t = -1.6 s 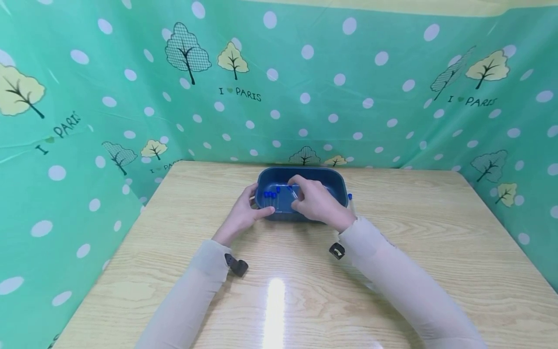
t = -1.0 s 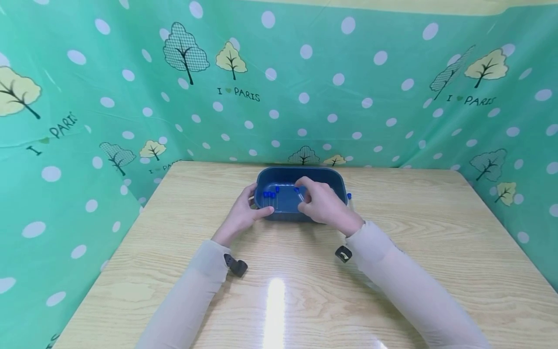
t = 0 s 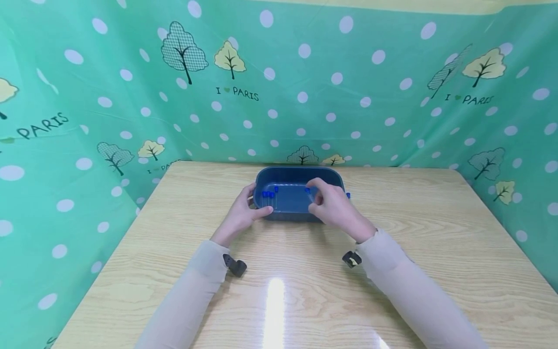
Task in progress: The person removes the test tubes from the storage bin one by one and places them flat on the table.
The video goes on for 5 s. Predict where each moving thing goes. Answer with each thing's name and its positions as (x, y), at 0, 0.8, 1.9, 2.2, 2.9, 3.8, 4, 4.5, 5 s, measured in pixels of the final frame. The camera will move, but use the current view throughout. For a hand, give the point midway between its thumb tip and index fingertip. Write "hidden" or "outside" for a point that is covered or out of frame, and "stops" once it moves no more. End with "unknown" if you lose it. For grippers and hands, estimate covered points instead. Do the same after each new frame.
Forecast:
clear test tube with blue cap: (310, 197) (323, 195) (336, 192) (340, 192) (345, 191) (351, 191) (351, 192) (353, 193) (356, 195)
right hand: (306, 196) (319, 196) (333, 192) (337, 191) (343, 189) (348, 190) (349, 190) stops

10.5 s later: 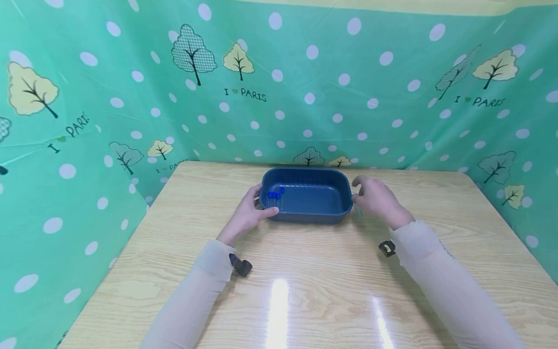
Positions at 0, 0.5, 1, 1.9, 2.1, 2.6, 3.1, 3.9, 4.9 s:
right hand: (352, 191) (345, 190) (335, 189) (317, 191) (314, 191) (306, 192) (302, 192) (293, 191) (282, 190)

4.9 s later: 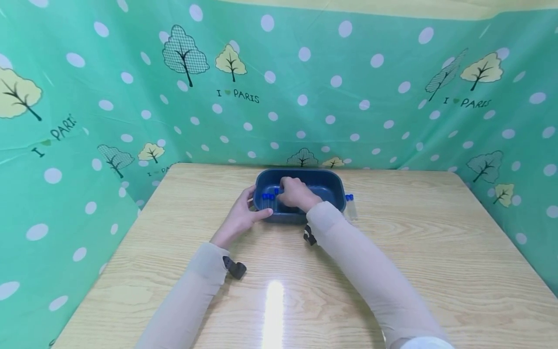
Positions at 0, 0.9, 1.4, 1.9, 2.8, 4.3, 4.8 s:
clear test tube with blue cap: (276, 200) (276, 199) (276, 199) (277, 199) (279, 198) (287, 191) (290, 189)

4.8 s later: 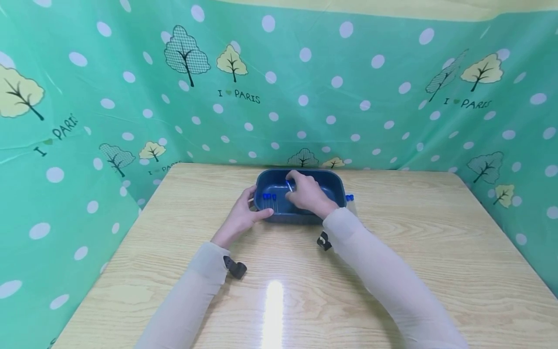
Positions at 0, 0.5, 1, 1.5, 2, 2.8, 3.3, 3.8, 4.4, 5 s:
clear test tube with blue cap: (290, 189) (295, 188) (299, 188) (304, 189) (309, 191) (316, 192) (320, 193) (327, 192) (335, 190) (342, 189)
right hand: (283, 186) (288, 186) (294, 186) (299, 187) (304, 189) (313, 191) (317, 191) (325, 191) (333, 188) (340, 187)

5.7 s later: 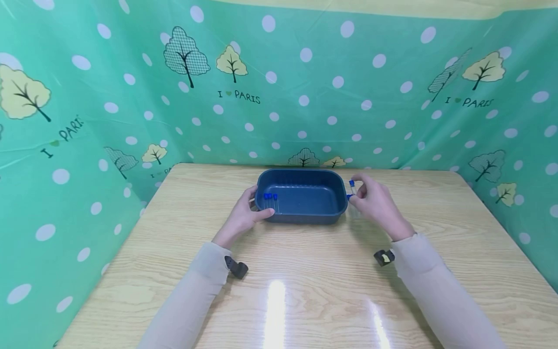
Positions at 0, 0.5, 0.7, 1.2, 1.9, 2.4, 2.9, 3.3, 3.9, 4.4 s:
clear test tube with blue cap: (353, 189) (358, 190) (360, 191) (361, 192) (362, 198) (361, 202) stops
right hand: (351, 188) (356, 188) (356, 189) (358, 190) (359, 196) stops

